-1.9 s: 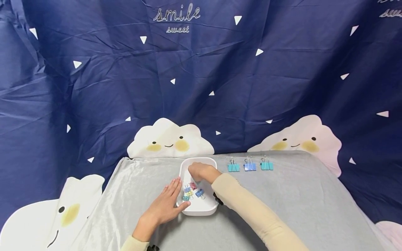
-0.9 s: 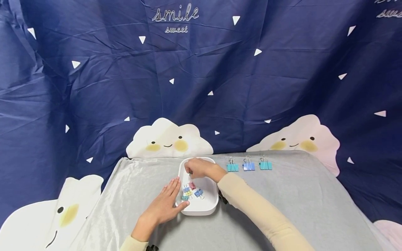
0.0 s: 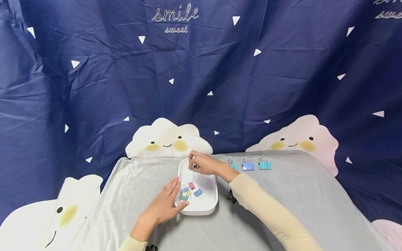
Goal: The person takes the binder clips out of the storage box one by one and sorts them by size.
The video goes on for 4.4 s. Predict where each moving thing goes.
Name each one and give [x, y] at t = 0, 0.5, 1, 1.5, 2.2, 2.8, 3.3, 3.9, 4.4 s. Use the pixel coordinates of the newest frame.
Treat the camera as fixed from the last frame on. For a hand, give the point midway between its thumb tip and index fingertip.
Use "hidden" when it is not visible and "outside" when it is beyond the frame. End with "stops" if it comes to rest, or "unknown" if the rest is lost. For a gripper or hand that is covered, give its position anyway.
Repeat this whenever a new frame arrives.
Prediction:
medium teal binder clip: [195, 166] [194, 164] [202, 163] [214, 162] [230, 167] [233, 175] stops
right hand: [196, 169] [199, 163] [208, 162] [219, 159] [235, 166] [240, 173] [241, 176] stops

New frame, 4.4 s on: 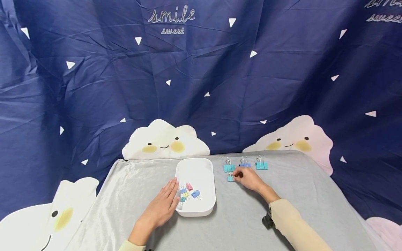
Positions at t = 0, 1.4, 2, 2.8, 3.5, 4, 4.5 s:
right hand: [238, 177] [213, 166] [194, 182] [194, 191] [190, 189] [194, 190] [190, 186]

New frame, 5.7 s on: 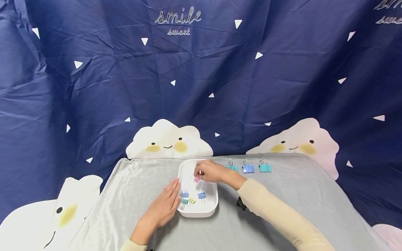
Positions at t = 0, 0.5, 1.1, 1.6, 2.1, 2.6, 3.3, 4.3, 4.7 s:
medium pink binder clip: [197, 179] [204, 174] [219, 167] [233, 168] [241, 170] [245, 172] [252, 177] [251, 180] [251, 180]
right hand: [202, 177] [210, 172] [226, 165] [240, 167] [247, 169] [254, 172] [260, 175] [259, 179] [259, 179]

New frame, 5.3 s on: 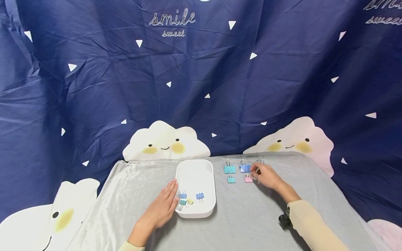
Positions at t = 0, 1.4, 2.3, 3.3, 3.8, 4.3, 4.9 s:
medium blue binder clip: [200, 197] [200, 197] [200, 197] [198, 196] [196, 196] [196, 193] [197, 187]
right hand: [255, 172] [215, 167] [197, 194] [204, 199] [201, 194] [200, 191] [201, 185]

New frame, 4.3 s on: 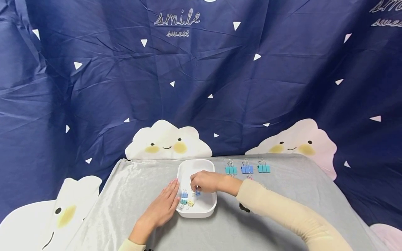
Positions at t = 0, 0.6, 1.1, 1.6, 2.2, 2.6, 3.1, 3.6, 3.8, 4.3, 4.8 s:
medium blue binder clip: [197, 193] [199, 187] [202, 182] [208, 176] [223, 172] [233, 171] [242, 172] [250, 172] [254, 173] [259, 176] [263, 176]
right hand: [201, 191] [203, 185] [207, 179] [214, 174] [230, 170] [239, 169] [250, 170] [259, 171] [261, 172] [267, 174] [271, 175]

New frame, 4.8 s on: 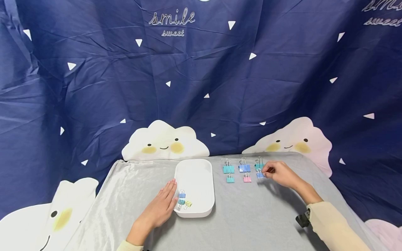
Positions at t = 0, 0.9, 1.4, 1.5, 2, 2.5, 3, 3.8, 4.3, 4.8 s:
right hand: [268, 174] [271, 177] [270, 177] [269, 177] [268, 177] [268, 173] [255, 166] [214, 173] [195, 185] [188, 202]

